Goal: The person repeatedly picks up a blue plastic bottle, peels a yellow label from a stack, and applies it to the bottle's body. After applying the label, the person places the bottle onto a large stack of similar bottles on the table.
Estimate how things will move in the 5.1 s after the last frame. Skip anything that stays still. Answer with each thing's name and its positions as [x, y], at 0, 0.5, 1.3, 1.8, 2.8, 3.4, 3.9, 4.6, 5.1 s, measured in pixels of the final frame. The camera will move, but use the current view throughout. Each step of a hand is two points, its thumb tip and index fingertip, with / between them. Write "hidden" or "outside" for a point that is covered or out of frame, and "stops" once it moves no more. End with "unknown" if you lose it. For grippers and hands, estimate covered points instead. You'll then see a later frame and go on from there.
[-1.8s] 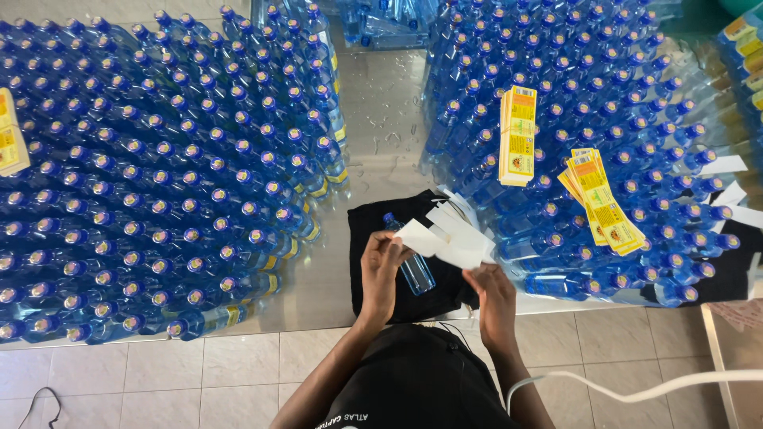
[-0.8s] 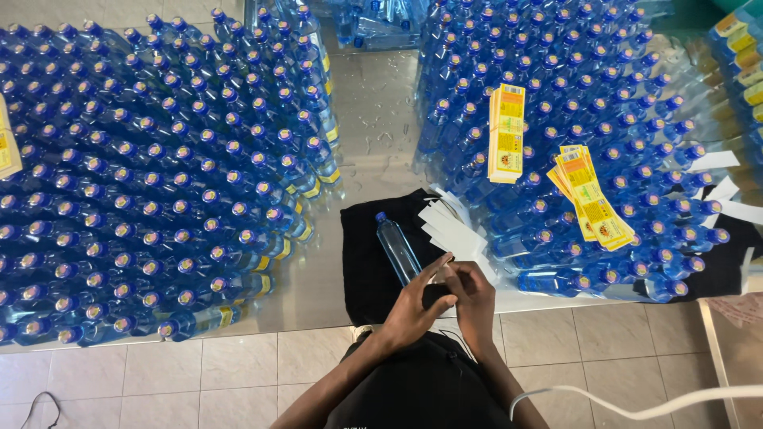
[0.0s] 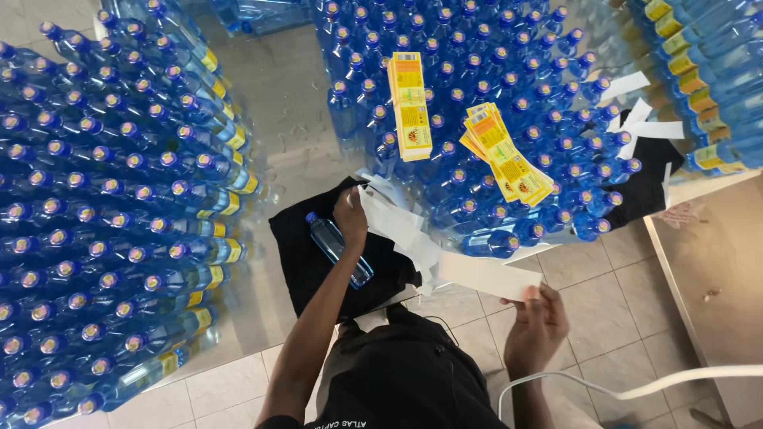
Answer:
blue plastic bottle: [336, 248] [336, 248] [336, 248] [336, 248] [336, 248] [320, 251] [302, 248] [272, 289] [219, 226]
yellow label: [489, 276] [405, 244] [342, 264] [354, 268] [349, 272] [322, 276] [289, 280] [288, 302] hidden
left hand: [355, 186]/[358, 187] [390, 269]/[396, 246] [332, 274]/[335, 275] [347, 273]/[344, 285] [349, 275]/[344, 284] [328, 279]/[325, 285] [318, 310]/[291, 289] [292, 310]/[255, 298] [265, 309]/[257, 290]
right hand: [531, 291]/[529, 289] [407, 246]/[400, 236] [361, 256]/[370, 245] [370, 254]/[378, 243] [374, 262]/[381, 243] [326, 272]/[336, 258] [304, 286]/[301, 252] [280, 303]/[282, 271] [249, 244]/[252, 206]

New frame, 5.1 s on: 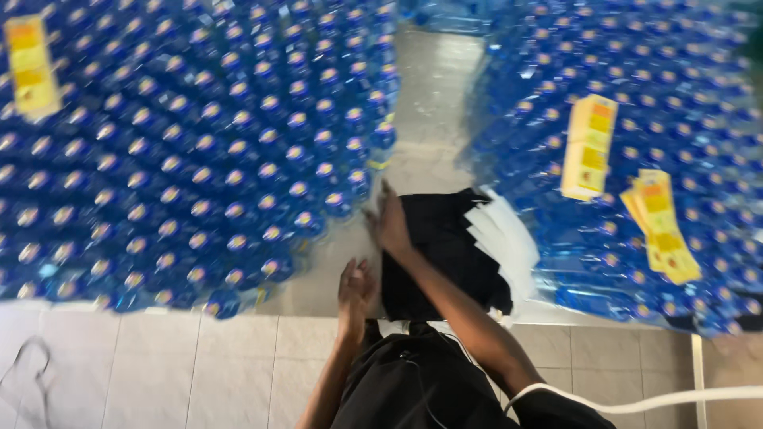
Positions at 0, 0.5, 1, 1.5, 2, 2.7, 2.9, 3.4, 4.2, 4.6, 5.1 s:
blue plastic bottle: hidden hidden [639, 254] [650, 269] [484, 281] [513, 295] stops
yellow label: hidden [685, 224] [663, 217] [670, 219] [681, 217] [470, 248] [457, 252] [470, 264] [476, 274] [496, 260] [481, 277]
left hand: [361, 280]/[352, 260] [546, 306]/[552, 274] [577, 279]/[591, 246] [537, 257]/[511, 226] [454, 251]/[433, 237] [446, 239]/[443, 234] [429, 242]/[427, 239] [451, 261]/[453, 259] [459, 260]/[460, 253] [453, 275]/[440, 255] [467, 281]/[457, 268]
right hand: [367, 215]/[382, 182] [585, 239]/[594, 213] [651, 241]/[670, 232] [678, 233]/[683, 230] [692, 240]/[698, 241] [475, 283]/[475, 278] [455, 290]/[463, 280] [453, 273]/[465, 250] [476, 268]/[478, 258] [527, 257]/[545, 257] [464, 290]/[473, 264]

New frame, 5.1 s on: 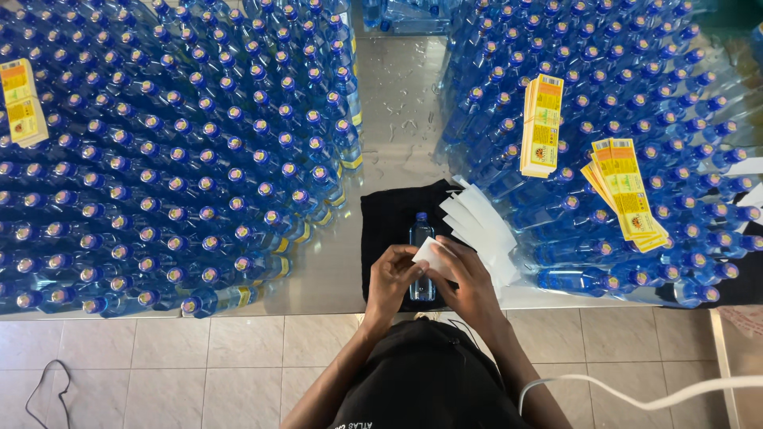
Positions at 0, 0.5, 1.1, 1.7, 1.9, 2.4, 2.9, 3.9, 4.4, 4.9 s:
yellow label: [433, 256] [420, 258] [428, 277] [434, 251] [433, 252] [429, 251] [434, 258] [426, 254] stops
white backing paper strip: hidden hidden hidden hidden [452, 255] [452, 252] [451, 255] [451, 257] [487, 235] [489, 225]
left hand: [429, 264]/[420, 253] [419, 258]/[422, 256] [425, 261]/[428, 259] [423, 252]/[426, 251] [421, 254]/[423, 255] [417, 251]/[415, 256] [433, 260]/[423, 264] [408, 243]/[399, 249] [416, 243]/[411, 240] [414, 244]/[411, 240]
right hand: [425, 273]/[430, 246] [421, 270]/[420, 254] [446, 256]/[445, 260] [459, 257]/[455, 245] [460, 255]/[454, 259] [465, 261]/[462, 257] [447, 256]/[442, 241] [470, 251]/[459, 247] [484, 245]/[479, 241] [514, 227]/[504, 219]

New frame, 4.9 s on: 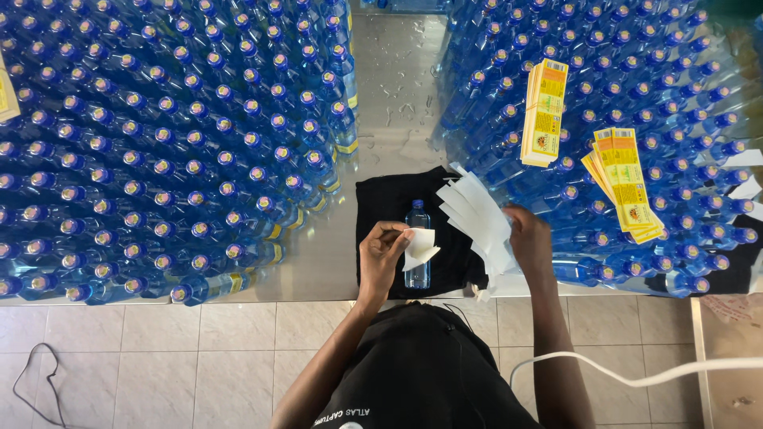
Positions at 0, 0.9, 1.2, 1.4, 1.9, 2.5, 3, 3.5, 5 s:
yellow label: [418, 248] [438, 240] [448, 252] [460, 266] [485, 252] [580, 283] [465, 222] [419, 242] [414, 273]
white backing paper strip: hidden [442, 240] [449, 252] [455, 250] [449, 238] [483, 210] [501, 207] hidden hidden
left hand: [411, 234]/[408, 229] [419, 256]/[420, 234] [462, 266]/[455, 233] [456, 246]/[465, 237] [431, 214]/[444, 215] [462, 186]/[451, 174] [460, 240]/[455, 227] [402, 246]/[404, 249] [402, 273]/[393, 276]
right hand: [510, 216]/[501, 209] [462, 236]/[454, 238] [460, 247]/[451, 244] [468, 251]/[458, 247] [517, 258]/[512, 254] [606, 290]/[598, 284] [493, 229]/[466, 224] [446, 249]/[437, 247] [433, 269]/[436, 274]

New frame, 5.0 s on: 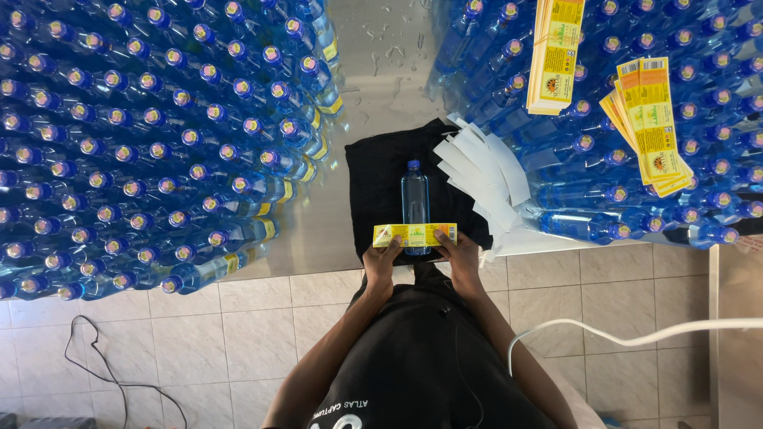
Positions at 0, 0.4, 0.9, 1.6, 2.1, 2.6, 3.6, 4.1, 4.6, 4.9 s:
blue plastic bottle: [415, 209] [415, 209] [409, 205] [408, 192] [435, 224] [418, 268] [297, 180] stops
yellow label: [415, 235] [418, 232] [405, 225] [390, 215] [389, 216] [385, 230] hidden hidden hidden hidden
yellow label: hidden hidden hidden hidden hidden hidden hidden [662, 126] [647, 113] [664, 112]
left hand: [401, 236]/[393, 238] [406, 231]/[396, 230] [406, 226]/[398, 226] [375, 246]/[344, 226] [413, 244]/[397, 222] [405, 255]/[387, 237] [292, 257]/[318, 264] [413, 208]/[440, 193] [475, 224]/[486, 216] [474, 219]/[484, 215]
right hand: [435, 230]/[439, 233] [433, 228]/[442, 230] [425, 219]/[432, 211] [394, 227]/[408, 202] [394, 241]/[402, 204] [404, 256]/[401, 235] [288, 231]/[304, 204] [409, 241]/[412, 191] [634, 146]/[664, 134] [659, 136]/[681, 128]

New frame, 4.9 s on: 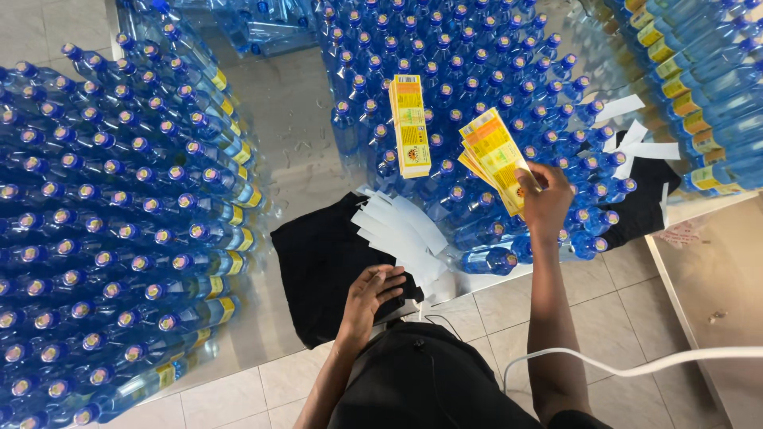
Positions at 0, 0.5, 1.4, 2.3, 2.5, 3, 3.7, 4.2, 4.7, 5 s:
yellow label: [500, 156] [497, 157] [274, 330] [291, 324] [299, 329] [295, 338] [283, 335] [277, 339] [285, 347] [289, 355]
blue plastic bottle: hidden hidden [337, 131] [331, 268] [327, 275] [315, 279] stops
left hand: [382, 274]/[393, 269] [371, 274]/[381, 269] [262, 295]/[291, 275] [287, 296]/[307, 287] [295, 296]/[309, 287] [304, 302]/[302, 282] [313, 318]/[309, 299] [310, 316]/[305, 302] stops
right hand: [513, 173]/[526, 164] [511, 182]/[514, 179] [325, 109]/[333, 101] [327, 272]/[331, 256] [322, 271]/[330, 252] [323, 290]/[317, 294] [315, 301]/[309, 307] [312, 305]/[308, 308] [313, 305]/[312, 304] [311, 313]/[308, 309]

